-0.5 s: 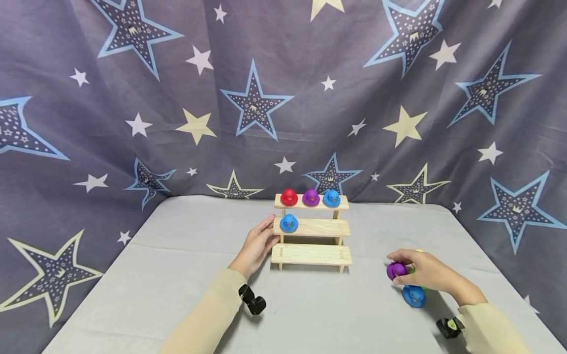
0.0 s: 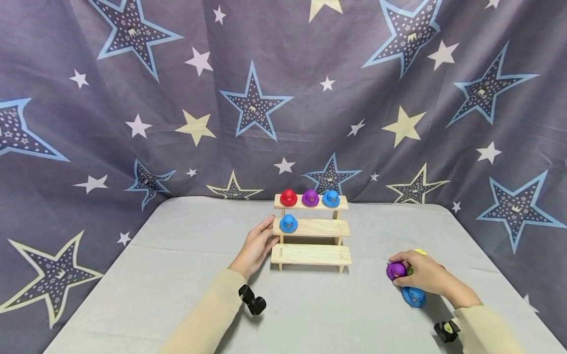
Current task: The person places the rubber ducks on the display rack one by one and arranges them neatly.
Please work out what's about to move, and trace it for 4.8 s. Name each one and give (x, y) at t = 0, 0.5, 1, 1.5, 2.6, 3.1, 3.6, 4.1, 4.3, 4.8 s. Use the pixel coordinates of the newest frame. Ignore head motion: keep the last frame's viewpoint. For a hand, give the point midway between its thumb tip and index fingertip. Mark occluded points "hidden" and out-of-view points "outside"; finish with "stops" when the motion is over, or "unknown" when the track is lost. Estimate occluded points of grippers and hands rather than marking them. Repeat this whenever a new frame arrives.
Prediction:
purple rubber duck: (396, 270) (395, 270) (387, 259) (367, 246) (317, 228) (311, 225) stops
right hand: (384, 272) (384, 270) (375, 260) (359, 246) (310, 230) (305, 225) (304, 224) (304, 224) (304, 224) (309, 225)

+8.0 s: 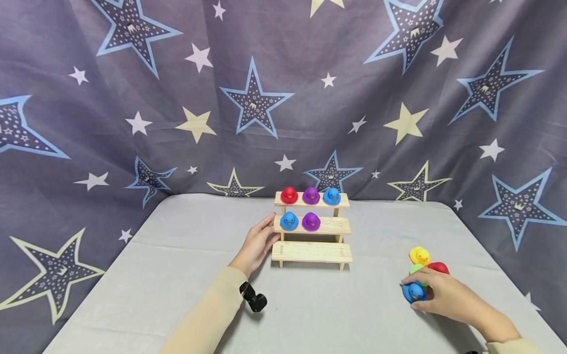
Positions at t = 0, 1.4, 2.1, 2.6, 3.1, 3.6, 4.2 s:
blue rubber duck: (414, 292) (405, 278) (377, 249) (353, 232) (339, 224) (334, 223) (334, 222)
right hand: (398, 296) (391, 277) (365, 250) (344, 233) (331, 225) (327, 224) (327, 222)

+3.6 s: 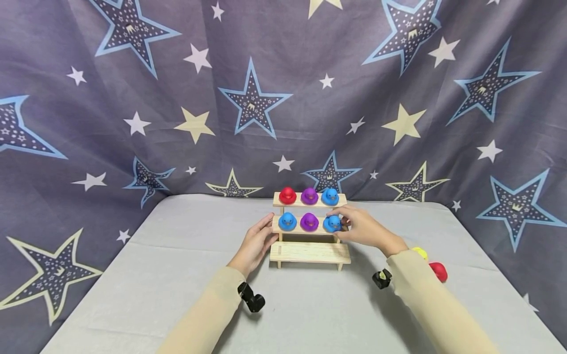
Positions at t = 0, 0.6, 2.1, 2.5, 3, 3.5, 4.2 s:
right hand: (325, 225) (325, 223) (373, 230) (393, 238) (407, 250) stops

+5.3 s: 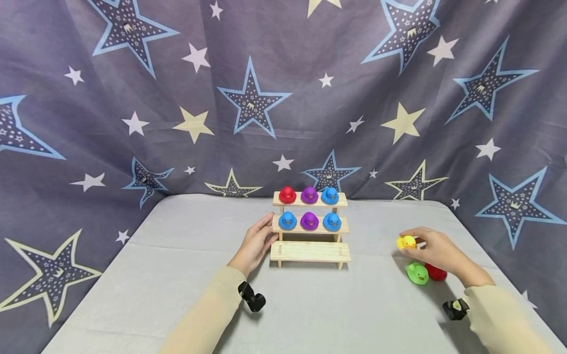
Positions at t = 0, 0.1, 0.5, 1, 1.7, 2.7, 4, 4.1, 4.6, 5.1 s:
yellow rubber duck: (407, 243) (403, 242) (388, 245) (365, 252) (330, 255) (289, 252) (286, 249) stops
right hand: (394, 243) (390, 242) (377, 244) (354, 251) (319, 256) (279, 250) (276, 248) (277, 247) (283, 249) (296, 251)

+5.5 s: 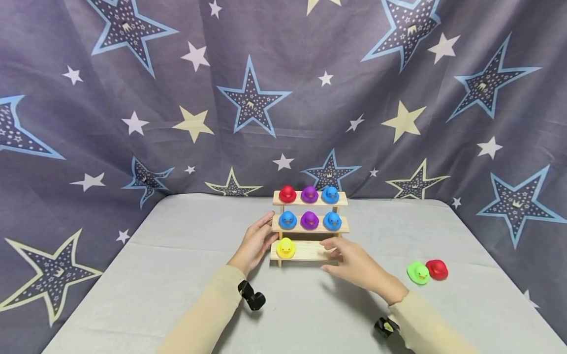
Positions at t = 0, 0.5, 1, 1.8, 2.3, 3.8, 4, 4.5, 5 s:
green rubber duck: (418, 272) (418, 272) (418, 272) (418, 271) (417, 271) (417, 270) (417, 269) (414, 266) (394, 260)
right hand: (316, 255) (350, 253) (383, 254) (402, 266) (405, 268) (404, 268) (405, 267) (401, 265) (381, 259)

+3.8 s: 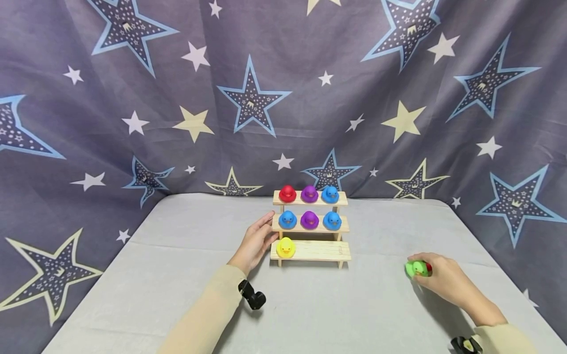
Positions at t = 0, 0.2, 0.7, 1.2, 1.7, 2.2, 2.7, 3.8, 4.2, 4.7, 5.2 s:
green rubber duck: (416, 269) (416, 269) (414, 266) (394, 259) (367, 254) (341, 253) (323, 253) (310, 249) stops
right hand: (404, 268) (405, 266) (401, 265) (381, 259) (356, 253) (331, 254) (313, 254) (301, 249) (301, 248) (302, 248) (318, 248)

